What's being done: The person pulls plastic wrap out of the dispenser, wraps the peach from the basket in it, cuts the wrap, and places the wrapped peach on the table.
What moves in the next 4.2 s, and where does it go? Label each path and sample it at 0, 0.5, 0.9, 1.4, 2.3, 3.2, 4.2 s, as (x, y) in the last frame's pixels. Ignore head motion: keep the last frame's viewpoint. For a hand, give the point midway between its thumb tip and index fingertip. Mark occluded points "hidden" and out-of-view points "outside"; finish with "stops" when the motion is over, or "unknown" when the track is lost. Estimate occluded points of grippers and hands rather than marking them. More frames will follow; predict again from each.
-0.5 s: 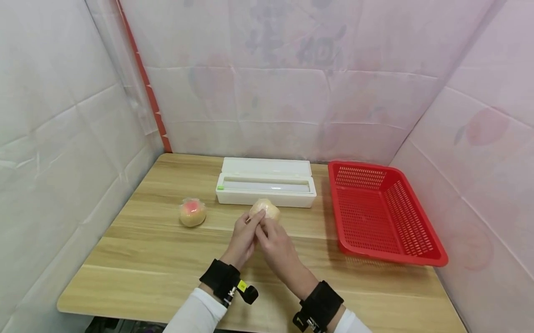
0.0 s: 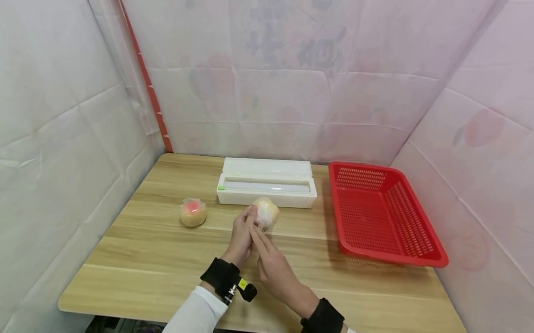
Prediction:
plastic-wrapped peach: (265, 213) (265, 211) (268, 207) (264, 212) (271, 220) (255, 221) (220, 210)
left hand: (262, 205) (261, 204) (263, 202) (258, 208) (274, 221) (254, 217) (234, 209)
right hand: (264, 245) (275, 234) (270, 232) (271, 231) (277, 227) (270, 226) (282, 232)

